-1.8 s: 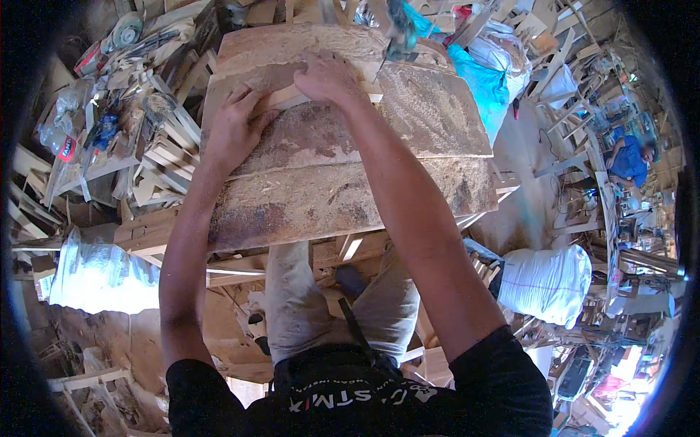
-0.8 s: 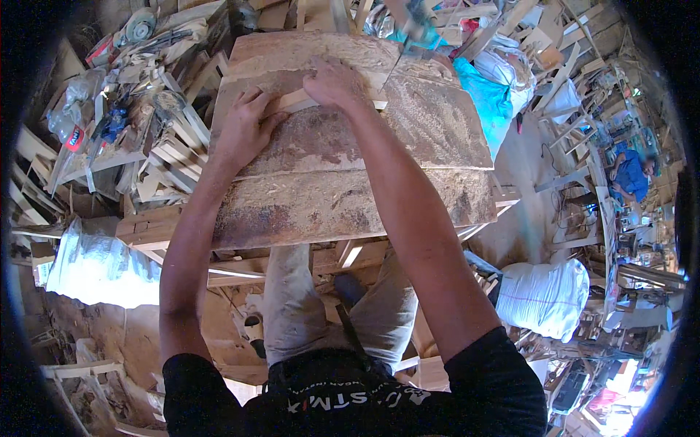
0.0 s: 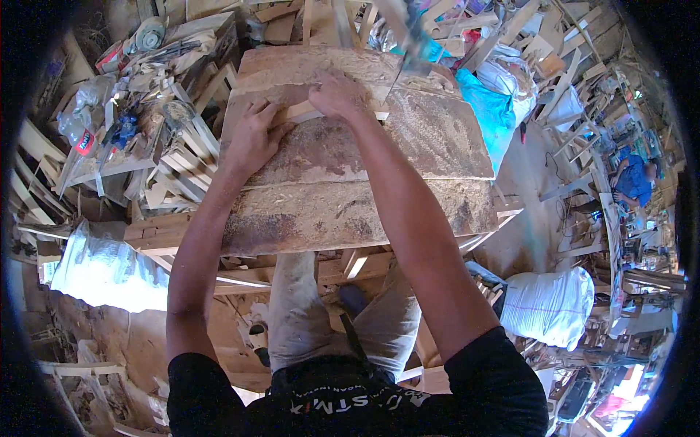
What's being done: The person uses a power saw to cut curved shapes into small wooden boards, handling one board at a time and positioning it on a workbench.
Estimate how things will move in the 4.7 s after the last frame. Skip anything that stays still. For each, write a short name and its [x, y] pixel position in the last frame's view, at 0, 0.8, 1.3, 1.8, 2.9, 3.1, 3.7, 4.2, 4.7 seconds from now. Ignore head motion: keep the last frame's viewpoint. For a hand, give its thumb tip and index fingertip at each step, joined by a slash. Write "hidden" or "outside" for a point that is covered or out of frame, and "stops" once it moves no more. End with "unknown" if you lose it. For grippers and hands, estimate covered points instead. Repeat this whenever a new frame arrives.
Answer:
curved wooden piece: [313, 108] [316, 105] [312, 107] [307, 97] [310, 125] [312, 121] [315, 118] stops
small wooden offcut: [382, 114] [382, 112] [380, 113] [407, 99] stops
left hand: [288, 127]/[282, 107] [289, 121]/[285, 103] [289, 124]/[284, 106] [283, 117]/[280, 96] [295, 140]/[294, 117] [301, 134]/[296, 111] [307, 127]/[300, 105] stops
right hand: [315, 89]/[321, 67] [314, 86]/[322, 64] [316, 93]/[320, 71] [307, 82]/[311, 58] [307, 112]/[316, 97] [312, 107]/[323, 86] [317, 99]/[326, 80] stops

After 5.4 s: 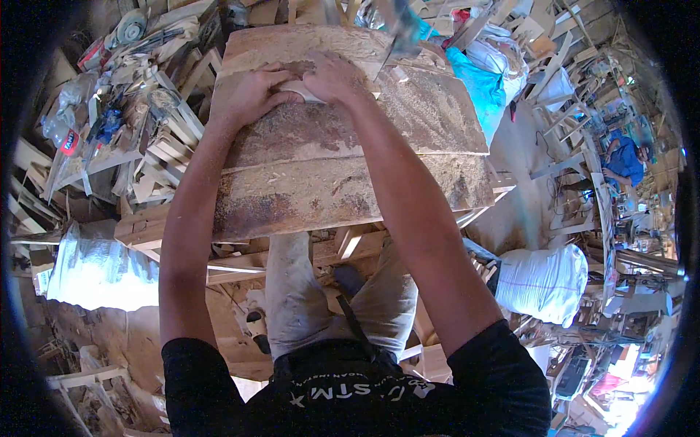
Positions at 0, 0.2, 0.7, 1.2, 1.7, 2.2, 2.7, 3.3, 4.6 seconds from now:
curved wooden piece: [306, 91] [307, 89] [306, 89] [308, 89] [303, 89] [300, 89] [301, 90] [302, 79] [225, 184]
left hand: [298, 99]/[294, 77] [301, 96]/[299, 74] [298, 96]/[296, 74] [295, 96]/[292, 76] [296, 95]/[294, 72] [295, 92]/[291, 72] [295, 96]/[287, 77] [300, 89]/[297, 66] [217, 228]/[235, 201]
right hand: [310, 73]/[316, 52] [311, 74]/[317, 50] [303, 70]/[310, 48] [305, 73]/[312, 51] [307, 70]/[311, 47] [303, 72]/[309, 49] [302, 70]/[307, 50] [304, 69]/[306, 58] [399, 144]/[394, 123]

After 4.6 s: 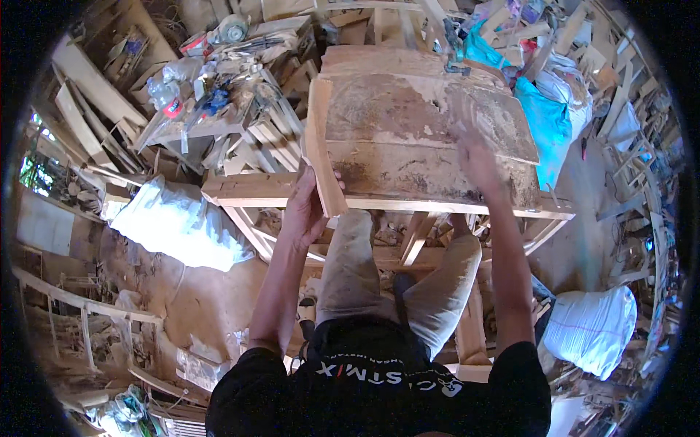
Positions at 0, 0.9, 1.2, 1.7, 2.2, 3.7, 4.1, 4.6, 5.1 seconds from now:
curved wooden piece: [319, 147] [523, 313] [527, 312] [531, 310] hidden hidden hidden hidden hidden
wide flat wooden board: hidden [487, 384] [487, 384] [485, 379] [484, 372] [411, 155] [413, 148] [415, 141] [417, 142]
left hand: [308, 171]/[325, 159] [290, 131]/[283, 123] [296, 128]/[287, 119] [344, 157]/[335, 138] [412, 184]/[408, 165] [417, 92]/[409, 77] [423, 88]/[417, 71] stops
right hand: [461, 144]/[458, 126] [508, 320]/[519, 327] [520, 315]/[526, 320] [471, 366]/[489, 389] [483, 372]/[481, 381] [435, 178]/[450, 152] [429, 162]/[449, 139] [430, 153]/[450, 132] [434, 150]/[451, 131]

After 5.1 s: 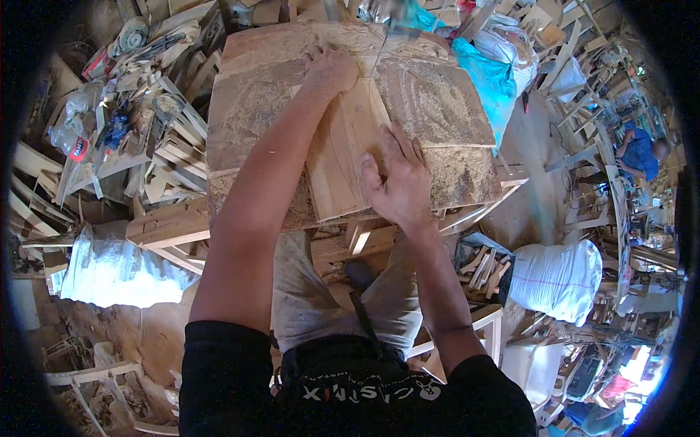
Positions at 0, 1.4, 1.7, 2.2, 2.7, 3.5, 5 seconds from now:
wide flat wooden board: [345, 147] [364, 145] [364, 147] [365, 145] [364, 144] [359, 141] [366, 134]
right hand: [368, 159]/[388, 128] [392, 154]/[401, 123] [398, 152]/[403, 122] [395, 151]/[404, 122] [399, 148]/[404, 117] [390, 144]/[399, 116] [397, 136]/[404, 108]

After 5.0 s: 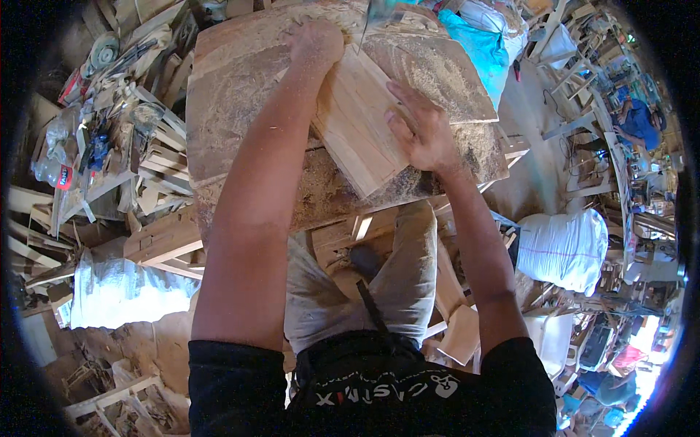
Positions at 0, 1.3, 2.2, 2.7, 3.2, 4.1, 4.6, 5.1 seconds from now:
wide flat wooden board: [357, 118] [356, 113] [344, 110] [345, 110] [345, 108] [341, 104] [337, 99] [338, 96]
right hand: [391, 118]/[396, 86] [398, 109]/[398, 82] [389, 108]/[389, 82] [391, 107]/[388, 79] [391, 105]/[387, 77] [387, 101]/[384, 73] [385, 97]/[385, 70] [382, 95]/[384, 69]

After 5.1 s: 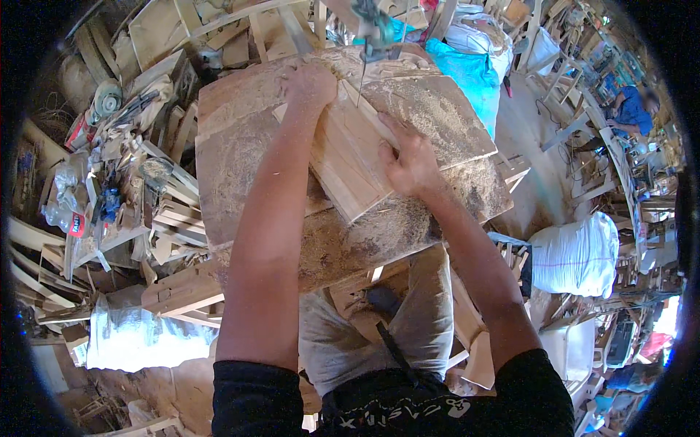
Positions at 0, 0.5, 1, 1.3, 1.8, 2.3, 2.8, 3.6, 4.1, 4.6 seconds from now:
wide flat wooden board: [343, 147] [337, 144] [338, 141] [340, 138] [343, 136] [335, 135] [330, 132] [326, 126] [333, 124] [331, 120]
left hand: [323, 82]/[314, 76] [317, 77]/[309, 70] [322, 78]/[313, 66] [327, 76]/[318, 65] [327, 69]/[321, 66] [318, 69]/[312, 67] [319, 67]/[313, 61] [329, 75]/[317, 52] [370, 175]/[326, 117] [364, 171]/[324, 113]
right hand: [386, 146]/[385, 118] [377, 140]/[379, 111] [379, 140]/[380, 112] [380, 139]/[382, 111] [382, 137]/[383, 111] [374, 132]/[376, 107] [368, 131]/[370, 105] [370, 127]/[370, 114] [366, 100]/[361, 86] [363, 97]/[359, 84]

